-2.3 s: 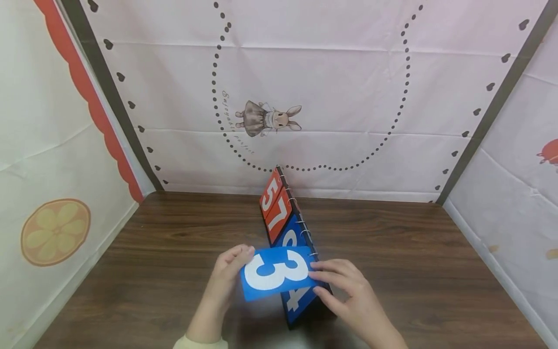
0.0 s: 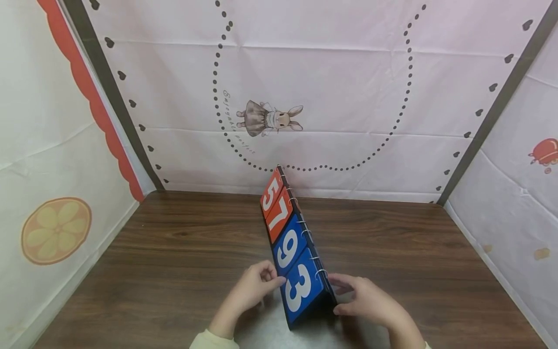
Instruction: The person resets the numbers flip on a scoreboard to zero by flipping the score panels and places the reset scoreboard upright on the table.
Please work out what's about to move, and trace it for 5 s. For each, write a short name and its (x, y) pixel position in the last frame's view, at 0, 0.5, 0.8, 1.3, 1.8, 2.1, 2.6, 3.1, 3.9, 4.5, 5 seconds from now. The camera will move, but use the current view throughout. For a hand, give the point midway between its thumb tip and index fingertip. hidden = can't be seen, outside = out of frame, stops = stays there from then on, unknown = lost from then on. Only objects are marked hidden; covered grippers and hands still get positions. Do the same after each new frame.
left hand: (270, 278) (269, 277) (268, 273) (277, 274) (276, 273) (278, 274) (289, 272) (299, 275) (303, 279) (297, 275) (257, 242)
right hand: (317, 292) (322, 295) (327, 289) (318, 288) (331, 283) (348, 259) (351, 260) (347, 258) (324, 266) (316, 274) (310, 278)

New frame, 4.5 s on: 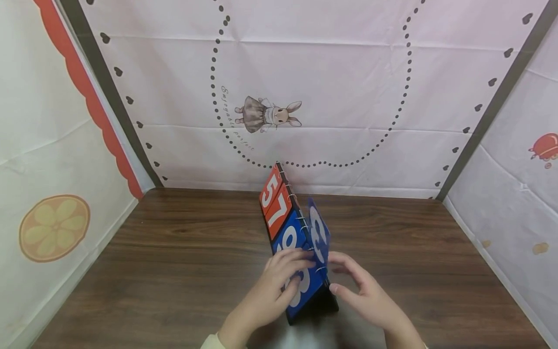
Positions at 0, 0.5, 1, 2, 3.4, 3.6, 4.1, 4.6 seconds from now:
left hand: (296, 270) (256, 238) (247, 240) (267, 272) (262, 276) (265, 280) stops
right hand: (315, 269) (309, 273) (300, 277) (308, 267) (305, 297) (306, 299) (318, 293) (347, 259)

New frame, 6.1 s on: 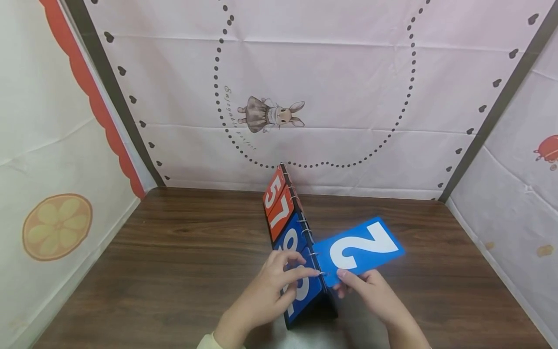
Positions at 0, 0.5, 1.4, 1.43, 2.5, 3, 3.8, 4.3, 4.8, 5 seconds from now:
right hand: (326, 264) (324, 259) (325, 257) (325, 257) (314, 267) (308, 271) (320, 260) (322, 259) (314, 276) (312, 280)

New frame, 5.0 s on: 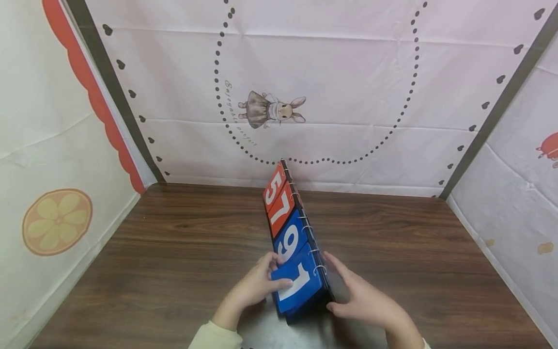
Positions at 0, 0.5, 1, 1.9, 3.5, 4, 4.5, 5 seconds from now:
left hand: (277, 271) (277, 275) (278, 276) (277, 276) (296, 269) (290, 269) (235, 243) (260, 260)
right hand: (312, 276) (312, 283) (323, 283) (365, 251) (316, 258) (307, 264) (304, 269) (302, 269)

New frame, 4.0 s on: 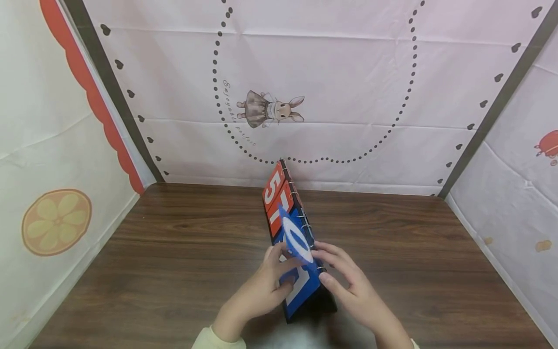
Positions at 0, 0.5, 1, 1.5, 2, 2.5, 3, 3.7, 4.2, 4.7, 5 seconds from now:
left hand: (289, 268) (234, 242) (259, 259) (269, 264) (272, 273) (273, 272) (256, 231) (279, 232) (282, 233) stops
right hand: (305, 262) (302, 268) (301, 268) (303, 259) (302, 261) (306, 262) (311, 241) (304, 247) (306, 250) (322, 233) (348, 210)

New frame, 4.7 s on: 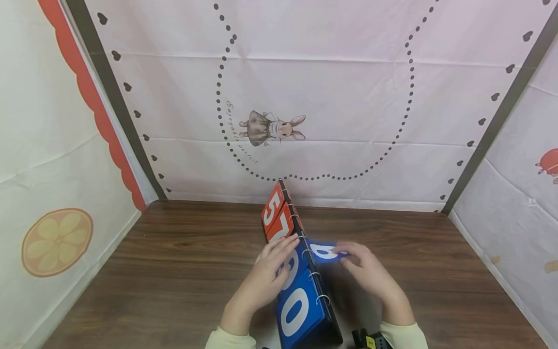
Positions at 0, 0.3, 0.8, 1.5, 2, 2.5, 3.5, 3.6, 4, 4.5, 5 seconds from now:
right hand: (325, 252) (351, 229) (323, 249) (306, 248) (302, 250) (300, 250) (295, 256) (295, 255) (298, 252) (308, 250) (306, 262)

